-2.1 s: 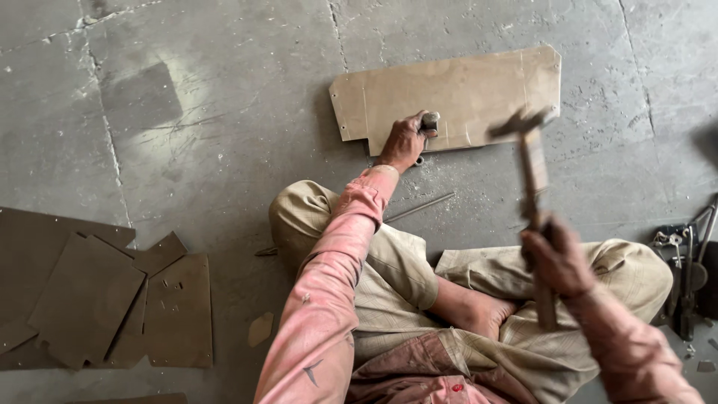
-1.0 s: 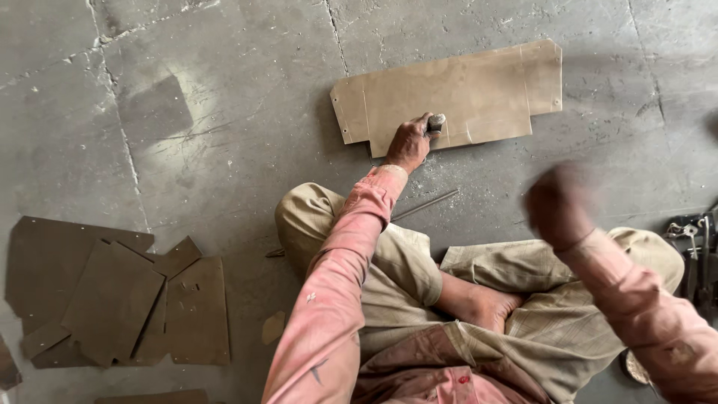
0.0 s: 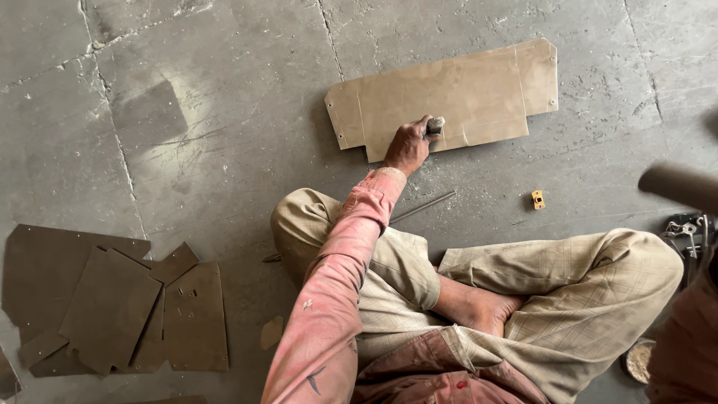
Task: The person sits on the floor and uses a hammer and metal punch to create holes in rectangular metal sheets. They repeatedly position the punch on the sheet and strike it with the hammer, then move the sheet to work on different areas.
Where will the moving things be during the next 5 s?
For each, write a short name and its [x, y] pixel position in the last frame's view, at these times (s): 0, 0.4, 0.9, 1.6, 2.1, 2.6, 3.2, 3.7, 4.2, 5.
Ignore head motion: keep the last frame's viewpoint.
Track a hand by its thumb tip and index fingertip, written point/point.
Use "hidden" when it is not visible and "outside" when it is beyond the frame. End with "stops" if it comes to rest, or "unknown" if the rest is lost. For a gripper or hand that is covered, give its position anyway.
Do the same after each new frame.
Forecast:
ball-peen hammer with wooden handle: [690, 189] [547, 141] [686, 186] [676, 232] [562, 136] [674, 207] [672, 239] [578, 134] [504, 159] [686, 212]
short steel chisel punch: [434, 129] [434, 124] [437, 128] [440, 127] [435, 122] [445, 127] [443, 125] [447, 121] [451, 124] [453, 123]
left hand: [435, 134]/[432, 121] [437, 132]/[435, 115] [438, 134]/[435, 121] [440, 134]/[437, 117] [440, 129]/[437, 116] [445, 133]/[442, 119] [449, 131]/[444, 116] [451, 128]/[448, 114] [450, 129]/[447, 115] [452, 135]/[446, 117]
right hand: [586, 202]/[592, 197] [539, 203]/[555, 199] [591, 228]/[606, 219] [666, 227]/[655, 239] [551, 208]/[569, 202] [570, 217]/[584, 213] [671, 228]/[680, 220] [561, 213]/[570, 205] [529, 201]/[536, 203] [580, 233]/[586, 234]

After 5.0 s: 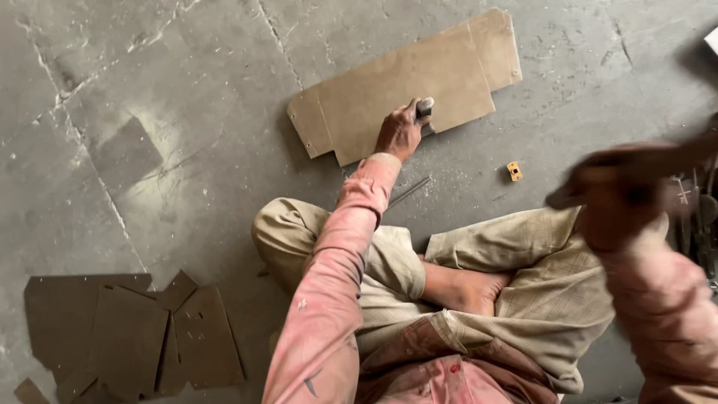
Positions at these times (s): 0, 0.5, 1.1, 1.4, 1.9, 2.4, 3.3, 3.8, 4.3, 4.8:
ball-peen hammer with wooden handle: [662, 163] [515, 160] [499, 203] [475, 86] [440, 99] [478, 265] [468, 253] stops
short steel chisel punch: [423, 111] [409, 110] [455, 228] stops
long notched metal sheet: [406, 90] [406, 90] [405, 81] [384, 68] [392, 72] [406, 109] [403, 97] [404, 97] [405, 103] [388, 98]
small metal offcut strip: hidden hidden hidden [385, 51] [394, 65] [415, 140] [401, 142] [403, 143] [405, 149] [527, 135]
left hand: [428, 123]/[419, 105] [430, 122]/[420, 115] [360, 104]/[362, 96] [335, 62]/[338, 66] [351, 84]/[352, 81] [370, 166]/[376, 138] [377, 156]/[375, 133] [375, 157]/[374, 134] [377, 158]/[376, 136] [370, 157]/[361, 131]
right hand: [562, 200]/[568, 200] [514, 214]/[522, 210] [501, 245]/[507, 242] [460, 148]/[480, 145] [441, 156]/[453, 151] [482, 267]/[496, 273] [412, 145]/[409, 145] [415, 146]/[410, 147] [413, 145]/[409, 146] [530, 141]/[535, 141]

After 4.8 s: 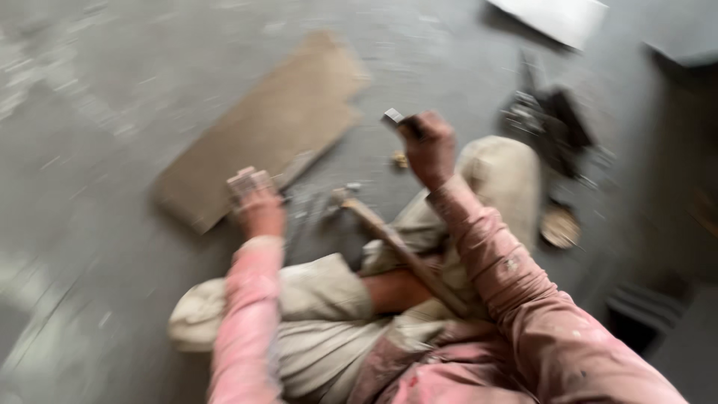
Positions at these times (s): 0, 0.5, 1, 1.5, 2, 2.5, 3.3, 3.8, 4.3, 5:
ball-peen hammer with wooden handle: [393, 242] [393, 242] [393, 242] [405, 244] [370, 184] [337, 171] [345, 160] [358, 142] [363, 139] [337, 169]
long notched metal sheet: [267, 132] [281, 131] [285, 125] [291, 132] [292, 130] stops
small metal offcut strip: [399, 122] [664, 158] hidden hidden hidden hidden hidden hidden hidden hidden
left hand: [276, 194]/[256, 173] [276, 192]/[273, 168] [269, 188]/[261, 166] [283, 194]/[278, 176] [292, 200]/[282, 179] [292, 199]/[279, 181] [293, 198]/[280, 182] [291, 198]/[278, 181] [290, 196]/[275, 180] [288, 191]/[275, 174]
right hand: [403, 127]/[407, 126] [656, 157]/[661, 158] [418, 228]/[411, 211] [406, 259]/[400, 218] [399, 210]/[382, 177] [369, 187]/[350, 166] [379, 176]/[357, 156] [393, 159]/[373, 137] [394, 156]/[376, 134] [369, 179]/[345, 161]

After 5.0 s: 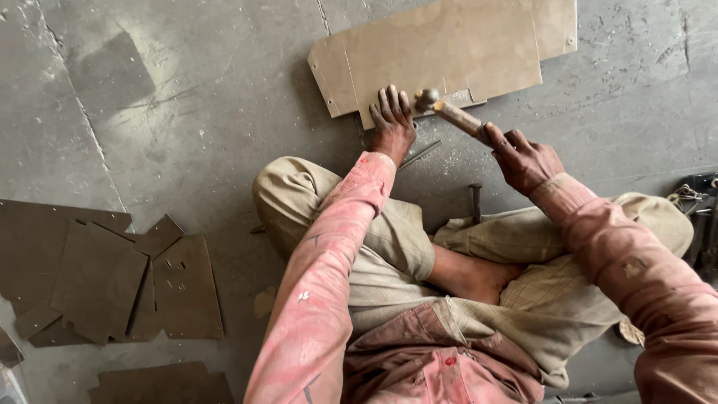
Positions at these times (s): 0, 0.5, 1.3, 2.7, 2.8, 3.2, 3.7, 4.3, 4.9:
ball-peen hammer with wooden handle: [471, 126] [481, 125] [522, 117] [513, 227] [511, 228] [515, 227] [515, 217] [523, 211] [555, 176]
long notched metal sheet: [444, 53] [444, 50] [441, 55] [455, 59] [454, 63] [470, 81] [153, 160] [85, 289] [85, 289]
left hand: [400, 118]/[399, 94] [405, 117]/[399, 92] [395, 118]/[397, 93] [333, 99]/[349, 97] [335, 95]/[350, 94] [376, 98]/[384, 94] [183, 228]/[178, 219] [221, 226]/[223, 219] [378, 119]/[371, 119]
right hand: [495, 155]/[489, 123] [508, 156]/[500, 127] [546, 152]/[541, 121] [521, 219]/[516, 218] [519, 218]/[514, 220] [525, 220]/[521, 217] [520, 217]/[524, 213] [514, 218]/[519, 216] [534, 225]/[542, 203]

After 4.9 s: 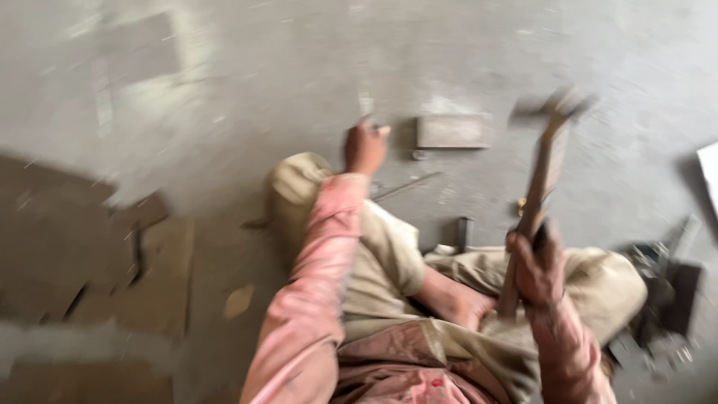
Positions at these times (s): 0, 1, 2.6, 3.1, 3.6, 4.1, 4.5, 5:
ball-peen hammer with wooden handle: [536, 196] [514, 166] [510, 231] [510, 231] [510, 231] [510, 231] [517, 261] [506, 154]
square metal sheet with scored lines: hidden hidden outside outside outside [714, 251] [411, 65] [407, 57]
left hand: [385, 128]/[379, 128] [559, 195]/[534, 199] [384, 108]/[381, 111] unknown
right hand: [514, 237]/[522, 219] [465, 231]/[486, 232] outside outside outside outside [507, 246]/[527, 226] [502, 186]/[517, 154]

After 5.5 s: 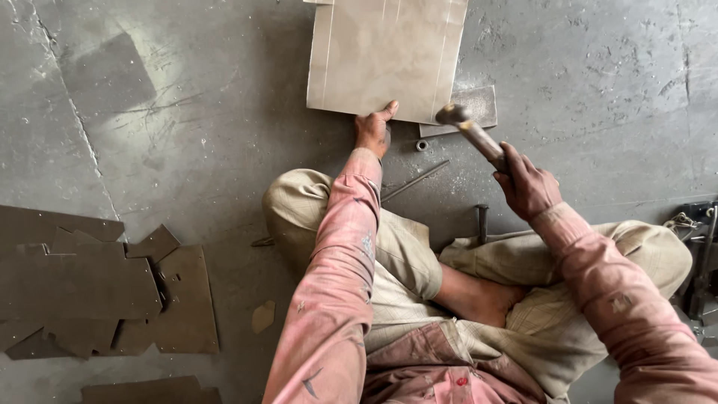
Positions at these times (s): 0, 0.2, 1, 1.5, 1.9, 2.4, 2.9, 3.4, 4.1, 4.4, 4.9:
ball-peen hammer with wooden handle: [490, 150] [488, 149] [571, 135] [494, 138] [513, 175] [507, 237] [504, 236] [523, 234] [517, 236] [517, 232] [523, 230]
short steel chisel punch: [481, 222] [481, 222] [481, 222] [481, 222] [481, 222] [481, 222] [481, 222] [462, 173] [432, 95] stops
square metal sheet with scored lines: [386, 54] [383, 54] [363, 123] [366, 132] [372, 77] [467, 61] [475, 67] stops
left hand: [395, 109]/[384, 97] [393, 108]/[385, 98] [410, 80]/[373, 68] [409, 95]/[382, 73] [444, 62]/[433, 25] [451, 52]/[450, 31] [424, 127]/[409, 108] [480, 222]/[469, 218] [436, 96]/[430, 77] [436, 99]/[430, 78] [438, 101]/[432, 82]
right hand: [497, 177]/[506, 145] [495, 173]/[503, 141] [561, 166]/[592, 133] [502, 164]/[510, 130] [513, 194]/[514, 189] [504, 231]/[499, 233] [503, 227]/[498, 224] [521, 225]/[515, 225] [517, 226]/[511, 224] [517, 225]/[508, 223] [516, 232]/[506, 233]

